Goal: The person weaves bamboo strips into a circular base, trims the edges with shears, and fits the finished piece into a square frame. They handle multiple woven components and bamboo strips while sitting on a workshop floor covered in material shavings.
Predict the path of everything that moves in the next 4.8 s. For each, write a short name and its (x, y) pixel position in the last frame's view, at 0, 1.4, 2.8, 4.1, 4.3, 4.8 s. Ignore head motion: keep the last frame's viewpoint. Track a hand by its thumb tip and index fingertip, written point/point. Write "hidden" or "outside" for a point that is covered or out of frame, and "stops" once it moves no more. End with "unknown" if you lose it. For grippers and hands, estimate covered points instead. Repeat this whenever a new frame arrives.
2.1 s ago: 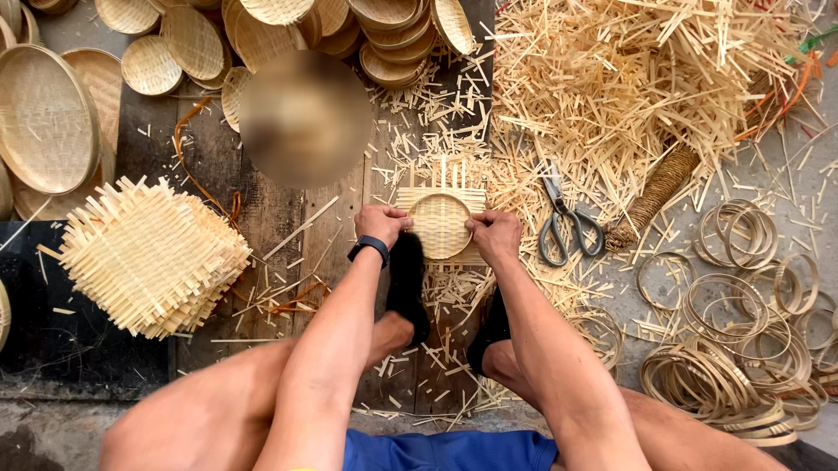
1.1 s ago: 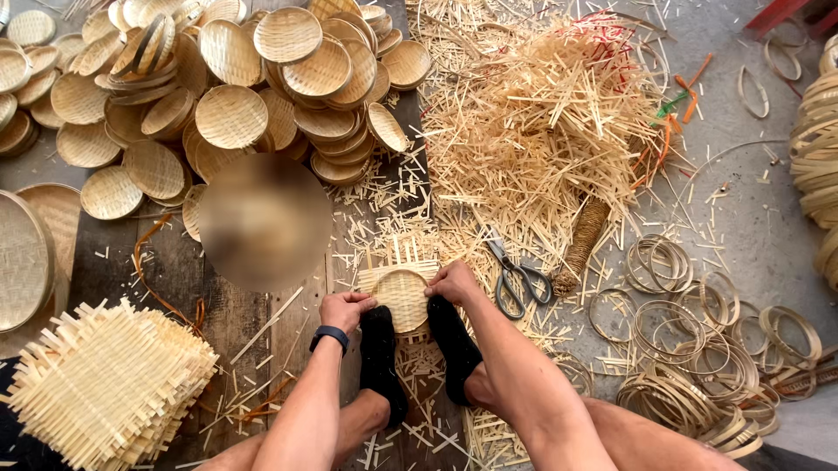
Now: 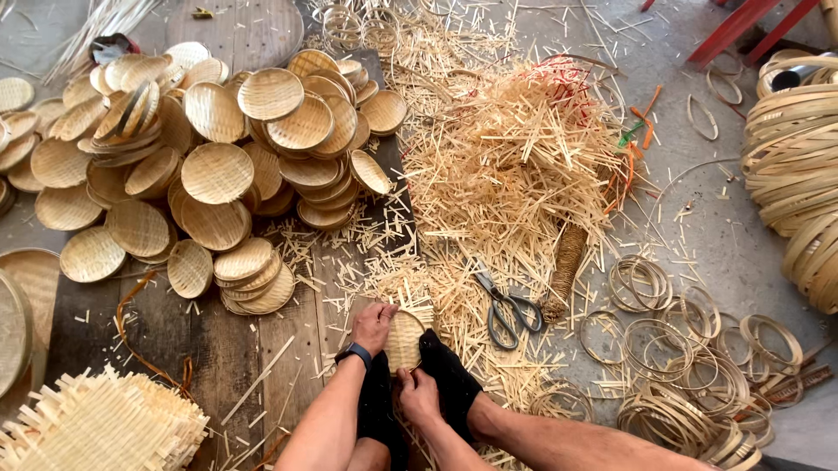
large metal shears: (504, 307) (504, 307) (497, 300) (467, 317) (467, 314) (460, 314)
round wooden mold with block handle: hidden (389, 342) (402, 329) (414, 333) stops
left hand: (396, 306)/(392, 311) (400, 373)/(410, 363) (406, 347)/(399, 317) (423, 345)/(411, 319) (421, 347)/(416, 320) (423, 345)/(401, 321)
right hand: (401, 367)/(407, 381) (502, 328)/(511, 327) (488, 327)/(505, 324) (487, 323)/(495, 320) (472, 329)/(486, 312) (465, 329)/(482, 311)

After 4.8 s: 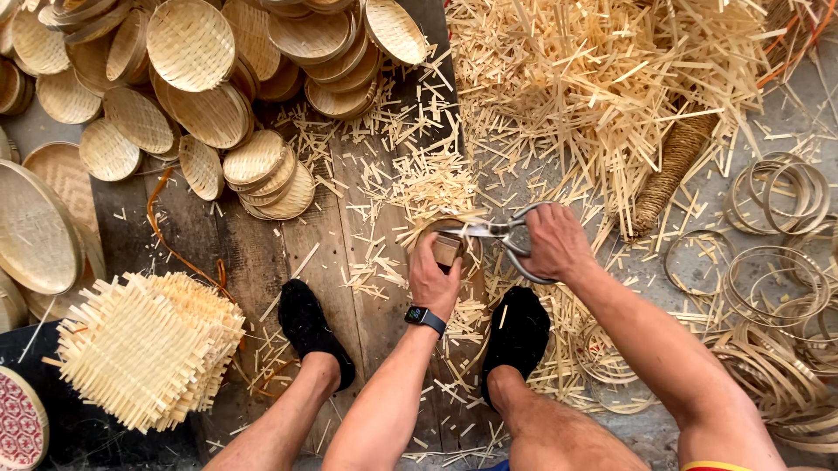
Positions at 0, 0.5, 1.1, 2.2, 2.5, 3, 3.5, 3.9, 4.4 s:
large metal shears: (504, 233) (502, 237) (510, 239) (519, 232) (510, 237) (556, 220) stops
round wooden mold with block handle: (445, 246) (447, 253) (442, 256) (446, 262) (450, 262) (449, 267) (459, 275) (459, 268) (453, 271)
thin bamboo ring: (445, 245) (447, 251) (442, 255) (445, 259) (450, 261) (449, 265) (458, 274) (458, 270) (452, 269)
left hand: (458, 260)/(432, 232) (448, 268)/(450, 239) (447, 272)/(431, 236) (447, 279)/(446, 245) (439, 279)/(458, 250) (434, 251)/(418, 242) (437, 259)/(427, 256) (422, 260)/(423, 261) (432, 280)/(435, 270)
right hand: (515, 244)/(540, 224) (520, 243)/(537, 227) (532, 238)/(550, 233) (538, 243)/(558, 228) (529, 241)/(549, 237) (518, 253)/(529, 235) (480, 254)/(484, 256) (483, 275)/(485, 277) (481, 272)/(488, 273)

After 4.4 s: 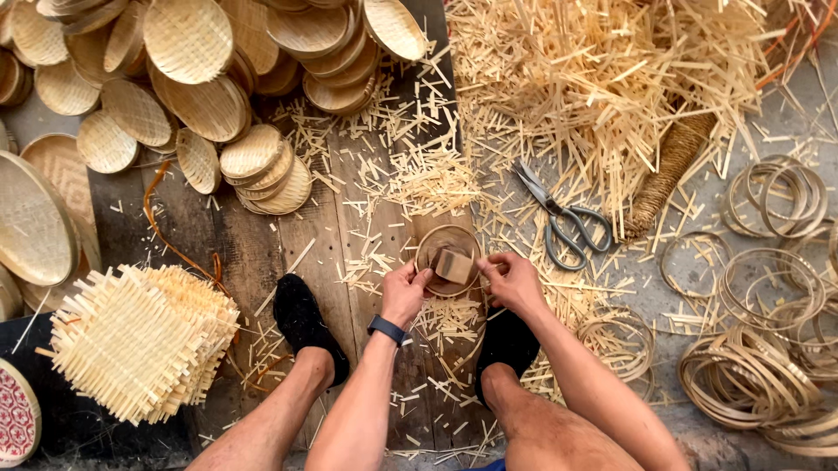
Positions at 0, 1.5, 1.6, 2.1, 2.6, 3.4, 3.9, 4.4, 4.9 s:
round wooden mold with block handle: (450, 262) (434, 256) (431, 249) (422, 236) (422, 236) hidden hidden hidden hidden
woven bamboo mat: (141, 341) (141, 341) (141, 341) (154, 336) (129, 332) (432, 252) stops
left hand: (429, 271)/(433, 261) (412, 247)/(403, 234) (376, 244)/(362, 229) (140, 362)/(127, 370) (83, 353)/(78, 361) (400, 242)/(387, 232) (412, 258)/(403, 245) (407, 247)/(403, 250) (398, 245)/(390, 241)
right hand: (478, 263)/(486, 265) (458, 253)/(455, 248) (458, 252)/(454, 249) (472, 248)/(466, 253) (472, 239)/(466, 245) (472, 246)/(476, 242) (470, 246)/(474, 239) (466, 263)/(471, 261) (482, 255)/(492, 245)

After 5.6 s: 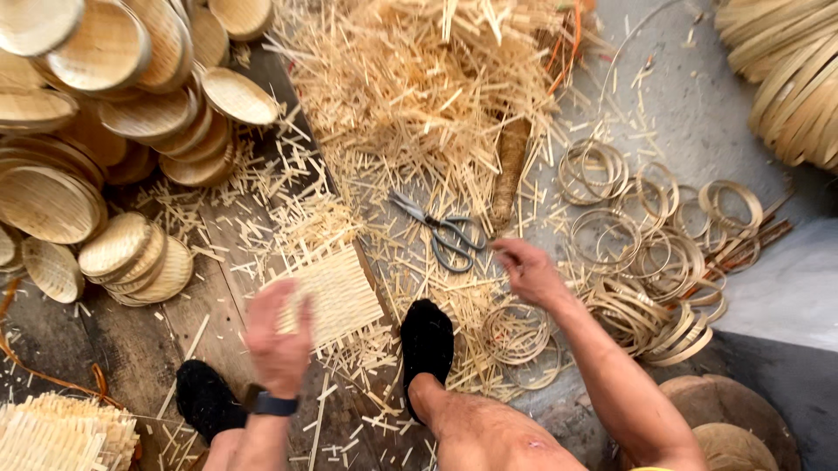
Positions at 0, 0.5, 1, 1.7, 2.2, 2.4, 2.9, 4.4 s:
woven bamboo mat: (327, 296) (327, 296) (327, 296) (327, 296) (327, 296) (327, 296) (340, 280) (338, 274)
thin bamboo ring: (513, 272) (380, 427) (333, 441) (271, 396) (283, 362) (283, 336) (327, 290) (328, 285)
left hand: (311, 298)/(295, 282) (250, 295)/(310, 313) (197, 329)/(270, 357) (249, 307)/(251, 326) (262, 296)/(265, 321) (251, 294)/(265, 304) (310, 293)/(307, 288) (311, 283)/(305, 284)
right hand: (499, 259)/(488, 248) (324, 332)/(302, 322) (276, 379)/(288, 360) (315, 281)/(331, 311) (319, 269)/(334, 298) (337, 288)/(340, 286) (365, 264)/(368, 259) (364, 263)/(367, 255)

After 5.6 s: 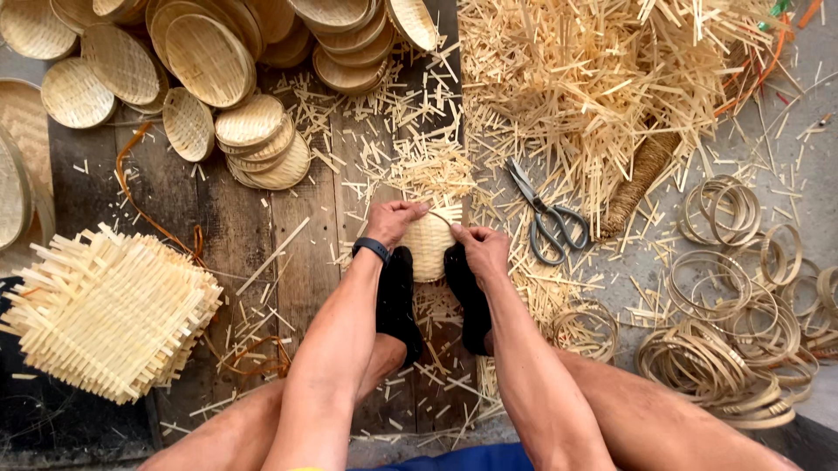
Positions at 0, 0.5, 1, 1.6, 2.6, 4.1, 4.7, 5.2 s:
large metal shears: (547, 216) (547, 216) (547, 216) (535, 241) (500, 238) (502, 233) (496, 231) (476, 226)
round wooden mold with block handle: hidden hidden (434, 262) (434, 232) (443, 238) (436, 245) (438, 247) (431, 246)
woven bamboo mat: (428, 239) (425, 239) (439, 263) (439, 232) (446, 233) (440, 240) (442, 244) hidden
thin bamboo ring: (426, 245) (423, 246) (442, 267) (440, 232) (448, 236) (441, 243) (444, 246) (433, 245)
left hand: (426, 209)/(421, 211) (427, 229)/(417, 203) (441, 297)/(445, 283) (440, 247)/(438, 218) (456, 252)/(439, 230) (450, 263)/(444, 228) (445, 267)/(444, 235) (444, 265)/(450, 235)
right hand: (454, 227)/(457, 235) (497, 208)/(499, 221) (562, 261)/(568, 259) (540, 274)/(547, 269) (511, 253)/(529, 244) (525, 237)/(536, 234) (497, 250)/(519, 225) (489, 242)/(508, 217)

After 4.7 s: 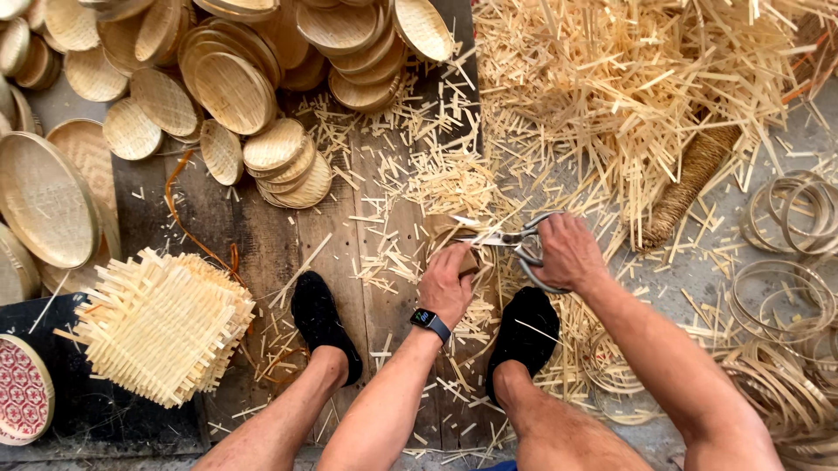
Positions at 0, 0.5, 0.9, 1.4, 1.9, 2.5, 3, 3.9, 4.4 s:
large metal shears: (516, 242) (493, 237) (503, 236) (541, 219) (555, 219) stops
round wooden mold with block handle: (460, 256) (451, 255) (453, 258) (457, 263) (482, 268) (471, 245) (470, 244) (489, 255) (485, 257)
woven bamboo mat: (460, 254) hidden hidden hidden hidden hidden hidden (423, 256) outside
thin bamboo ring: (460, 256) (448, 256) (451, 258) (456, 261) (479, 265) (465, 250) (466, 247) (423, 256) outside
left hand: (466, 276)/(464, 244) (465, 275)/(469, 244) (457, 276)/(462, 241) (465, 283)/(461, 243) (457, 254)/(449, 245) (445, 240)/(444, 239) (449, 255)/(448, 258) (405, 221)/(411, 219) (342, 113)/(371, 150)
right hand: (525, 260)/(551, 233) (516, 251)/(538, 225) (522, 252)/(542, 224) (546, 239)/(576, 234) (495, 247)/(500, 248) (497, 245)/(499, 251) (492, 250)/(495, 254) (507, 244)/(497, 248) (502, 247)/(491, 250)

